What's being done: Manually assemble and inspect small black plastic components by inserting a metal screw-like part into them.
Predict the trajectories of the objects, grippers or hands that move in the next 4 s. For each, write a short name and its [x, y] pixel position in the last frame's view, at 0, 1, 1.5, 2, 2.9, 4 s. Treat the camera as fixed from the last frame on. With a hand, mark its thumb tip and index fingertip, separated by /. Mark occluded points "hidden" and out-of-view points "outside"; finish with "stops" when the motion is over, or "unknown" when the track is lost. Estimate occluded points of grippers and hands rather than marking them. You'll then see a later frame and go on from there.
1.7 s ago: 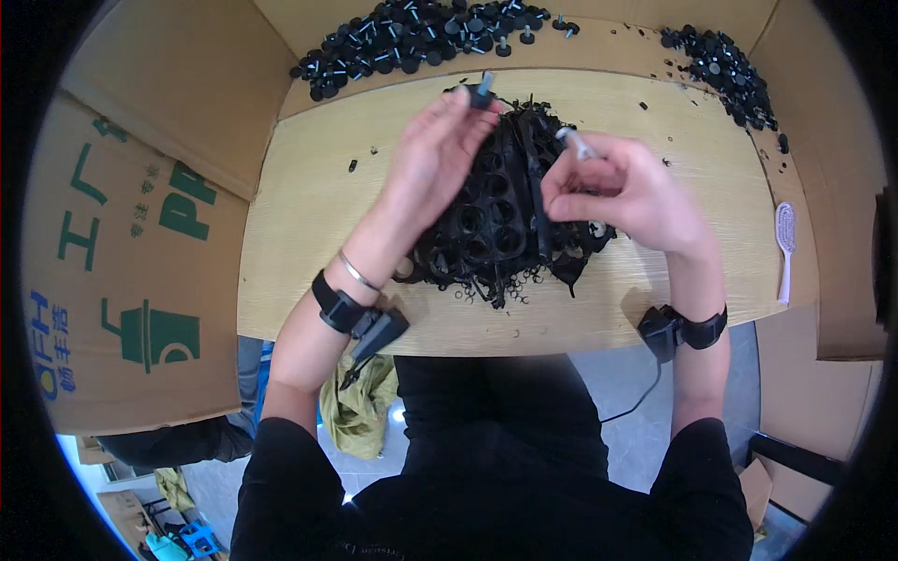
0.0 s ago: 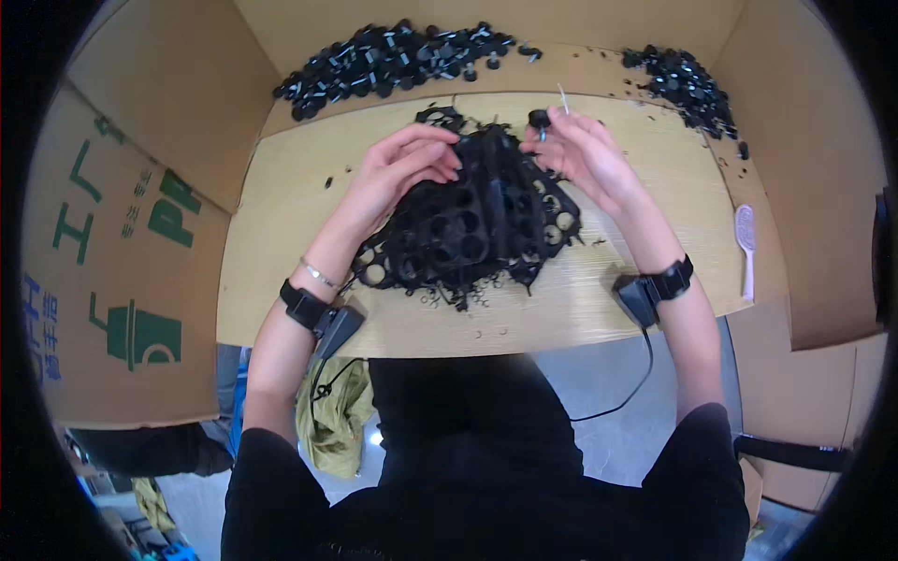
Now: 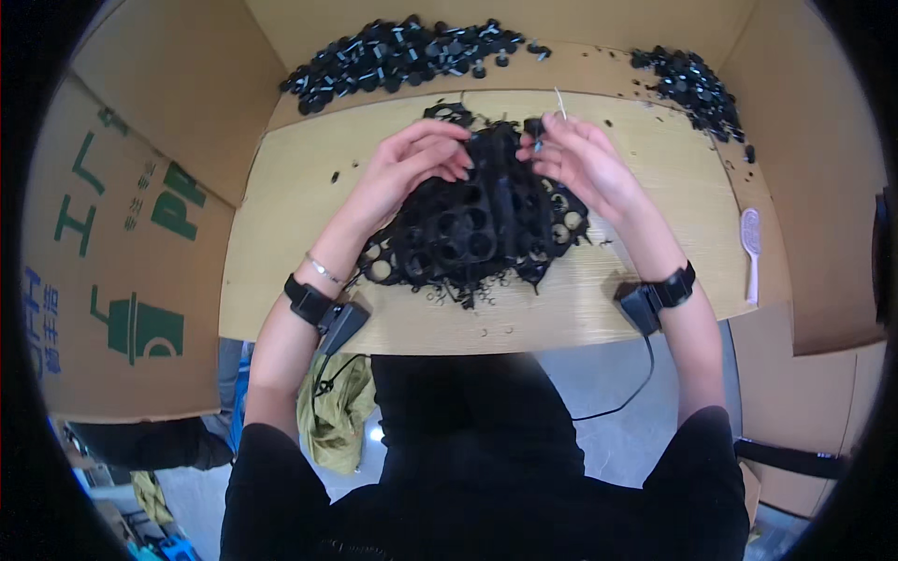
black knob with metal screw: [535, 132] [478, 178] [481, 195] [484, 196] [484, 202] [484, 190]
white dental floss pick: [561, 105] [554, 160] [545, 152] [537, 144] [544, 142] [558, 156]
left hand: [450, 145]/[468, 135] [468, 204]/[474, 167] [474, 219]/[482, 192] [468, 212]/[481, 193] [474, 226]/[487, 202] [473, 206]/[482, 175]
right hand: [553, 120]/[538, 128] [501, 181]/[509, 155] [502, 189]/[510, 176] [506, 185]/[519, 183] [502, 192]/[514, 173] [507, 187]/[518, 177]

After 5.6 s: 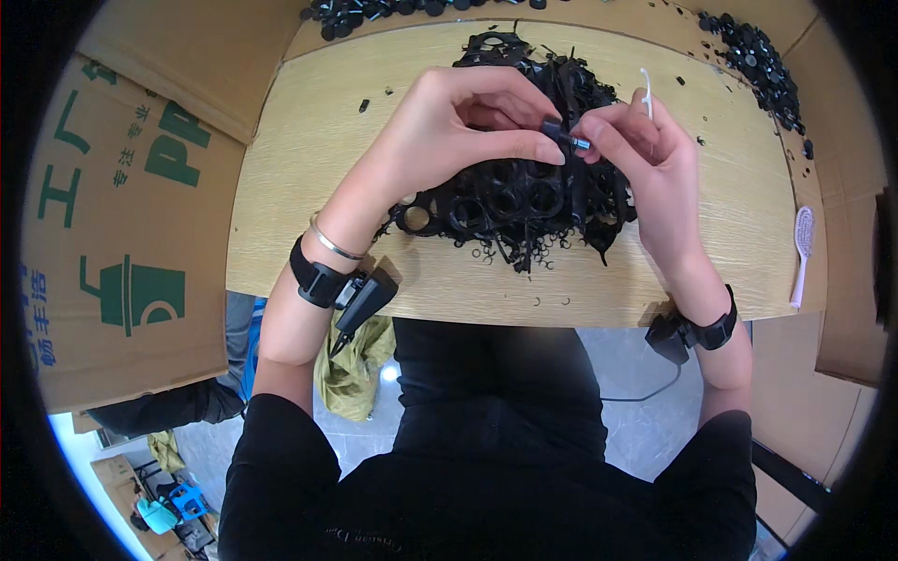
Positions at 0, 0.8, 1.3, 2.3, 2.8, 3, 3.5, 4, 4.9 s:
black knob with metal screw: [563, 136] [567, 133] [572, 131] [559, 146] [561, 148] [563, 149] [562, 147] [564, 146] [583, 135]
white dental floss pick: [647, 95] [624, 158] [644, 121] [633, 155] [632, 160] [630, 160] [636, 160] [646, 153] [665, 146]
left hand: [539, 156]/[552, 119] [563, 148]/[574, 148] [555, 147]/[578, 116] [560, 197]/[563, 132] [560, 198]/[565, 136] [562, 200]/[566, 138] [562, 199]/[567, 136] [564, 198]/[569, 134] [569, 174]/[581, 117]
right hand: [590, 128]/[591, 121] [598, 146]/[602, 136] [631, 126]/[619, 113] [592, 153]/[593, 138] [590, 159]/[593, 143] [590, 161]/[592, 147] [596, 157]/[595, 147] [603, 151]/[605, 141] [624, 141]/[620, 131]

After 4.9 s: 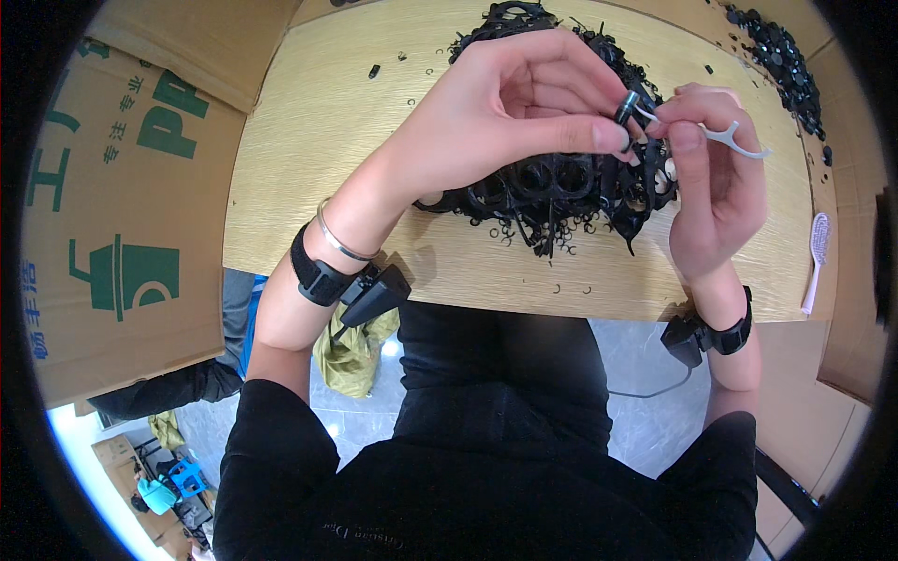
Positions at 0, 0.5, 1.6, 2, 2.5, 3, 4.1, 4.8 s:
white dental floss pick: [711, 135] [700, 131] [703, 139] [718, 151] [699, 143] [712, 158] [732, 116] [705, 116]
left hand: [607, 154]/[622, 93] [603, 142]/[621, 92] [610, 146]/[631, 98] [610, 154]/[627, 107] [605, 162]/[627, 100] [593, 137]/[600, 71] [598, 128]/[605, 68] [611, 142]/[628, 80]
right hand: [668, 124]/[665, 113] [663, 122]/[660, 110] [661, 123]/[662, 111] [677, 135]/[679, 124] [661, 127]/[665, 122] [634, 125]/[681, 155] [648, 112]/[692, 132] [690, 115]/[670, 99]

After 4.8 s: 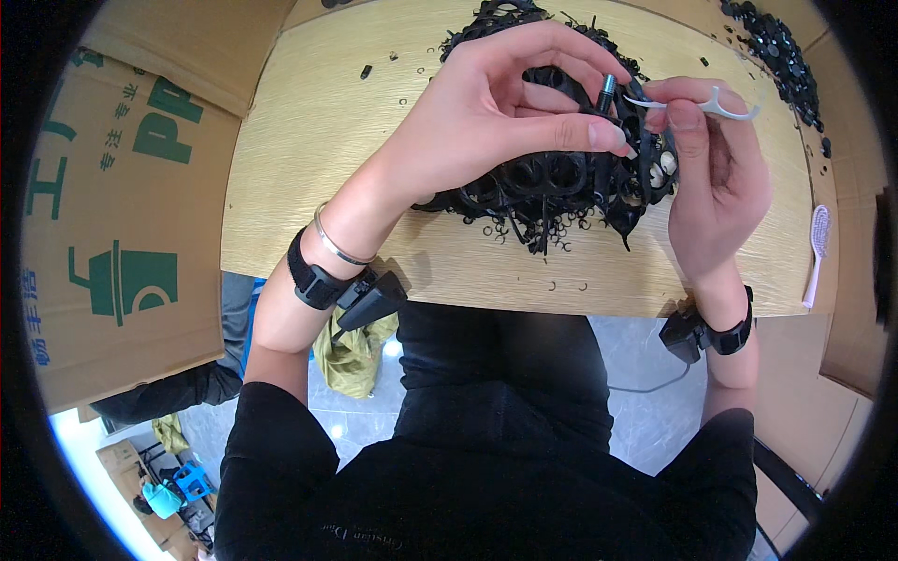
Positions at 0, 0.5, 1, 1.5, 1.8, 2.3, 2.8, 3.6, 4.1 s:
black knob with metal screw: [605, 100] [605, 101] [610, 110] [611, 103] [599, 108] [600, 110] [608, 91] [617, 112] [618, 114]
white dental floss pick: [699, 107] [692, 113] [693, 123] [698, 134] [684, 129] [684, 132] [713, 128] [707, 137] [709, 147]
left hand: [602, 136]/[619, 72] [598, 142]/[618, 71] [594, 149]/[619, 79] [598, 148]/[619, 68] [598, 149]/[612, 75] [596, 154]/[608, 81] [601, 130]/[622, 61] [599, 109]/[640, 73] [605, 137]/[642, 84]
right hand: [683, 107]/[662, 91] [663, 108]/[656, 94] [665, 118]/[649, 96] [662, 116]/[655, 90] [656, 113]/[644, 100] [643, 119]/[645, 105] [673, 109]/[675, 86] [666, 128]/[664, 102] [666, 134]/[663, 108]

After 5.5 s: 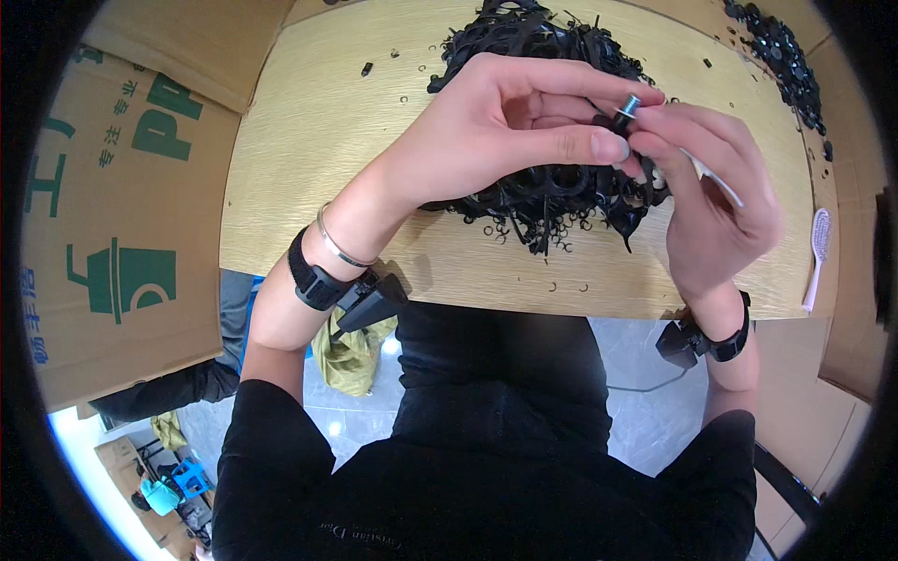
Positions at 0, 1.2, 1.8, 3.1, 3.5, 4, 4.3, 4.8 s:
black knob with metal screw: [623, 118] [624, 117] [625, 118] [614, 108] [611, 100] [621, 84] [614, 93] [604, 105]
white dental floss pick: [702, 167] [716, 147] [721, 149] [755, 98] [728, 109] [749, 79] [763, 71] [690, 108]
left hand: [609, 144]/[643, 95] [616, 160]/[639, 81] [614, 156]/[644, 82] [607, 148]/[620, 80] [601, 134]/[618, 84] [600, 111]/[608, 70] [597, 96]/[607, 71] [599, 129]/[606, 94]
right hand: [660, 139]/[656, 119] [669, 135]/[675, 109] [678, 139]/[680, 114] [703, 100]/[689, 75] [639, 114]/[663, 96] [671, 95]/[710, 122] [682, 94]/[711, 97] [639, 118]/[654, 106]

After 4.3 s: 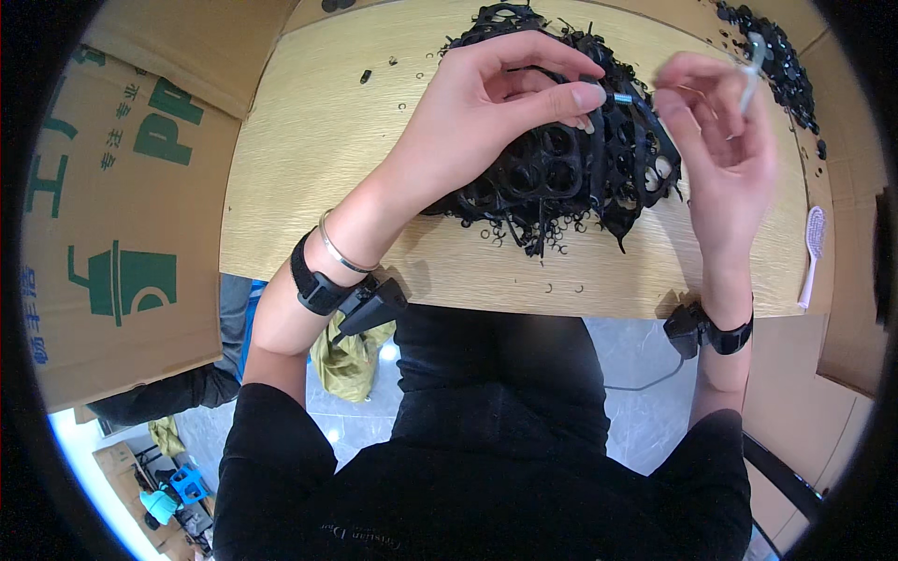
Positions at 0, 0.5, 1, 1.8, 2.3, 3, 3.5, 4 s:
black knob with metal screw: [606, 98] [597, 110] [600, 90] [608, 98] [596, 84] [606, 89] [585, 73] [586, 88]
white dental floss pick: [751, 73] [680, 112] [742, 86] [700, 81] [786, 96] [712, 75] [796, 87] [694, 92]
left hand: [589, 102]/[599, 77] [592, 134]/[599, 100] [581, 107]/[588, 78] [587, 106]/[591, 88] [580, 91]/[587, 72] [574, 83]/[590, 78] [564, 66]/[581, 63] [576, 101]/[569, 90]
right hand: [672, 98]/[699, 101] [631, 123]/[645, 111] [662, 94]/[710, 131] [629, 108]/[653, 109] [727, 81]/[742, 125] [642, 106]/[683, 126] [724, 82]/[739, 84] [628, 108]/[637, 87]

